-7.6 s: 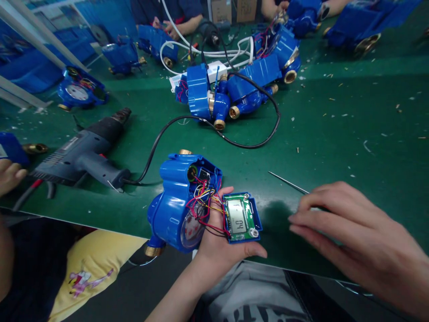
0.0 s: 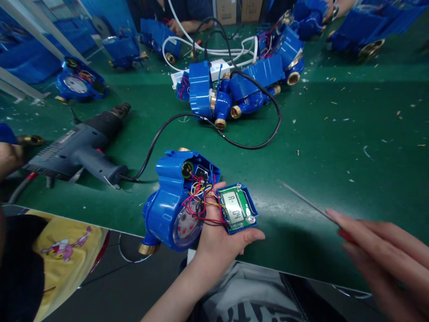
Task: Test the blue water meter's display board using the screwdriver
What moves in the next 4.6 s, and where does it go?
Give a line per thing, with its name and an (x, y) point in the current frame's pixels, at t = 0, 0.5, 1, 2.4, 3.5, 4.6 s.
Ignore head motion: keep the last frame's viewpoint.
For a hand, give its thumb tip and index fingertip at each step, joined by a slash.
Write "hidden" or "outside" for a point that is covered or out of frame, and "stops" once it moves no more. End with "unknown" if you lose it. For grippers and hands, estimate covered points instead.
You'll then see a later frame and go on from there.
LCD display board in blue casing: (237, 207) (236, 210) (237, 210) (231, 198) (237, 209) (235, 211)
left hand: (263, 229)/(222, 186) (261, 231)/(224, 186) (253, 229)/(228, 186) (271, 189)/(262, 173) (250, 220)/(227, 190) (255, 225)/(227, 191)

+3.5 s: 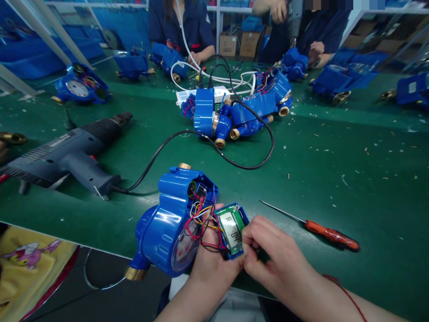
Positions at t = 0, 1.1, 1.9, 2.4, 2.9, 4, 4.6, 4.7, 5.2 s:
left hand: (245, 242)/(223, 208) (251, 247)/(224, 210) (247, 248)/(225, 214) (252, 251)/(226, 211) (255, 259)/(224, 207) (256, 259)/(222, 201) (253, 261)/(222, 199) (253, 260)/(223, 200) (256, 262)/(219, 200)
right hand: (251, 244)/(250, 255) (243, 239)/(245, 257) (242, 243)/(249, 258) (237, 246)/(244, 263) (278, 206)/(281, 229) (272, 210)/(266, 193) (259, 248)/(245, 210) (257, 263)/(245, 209) (245, 261)/(245, 206)

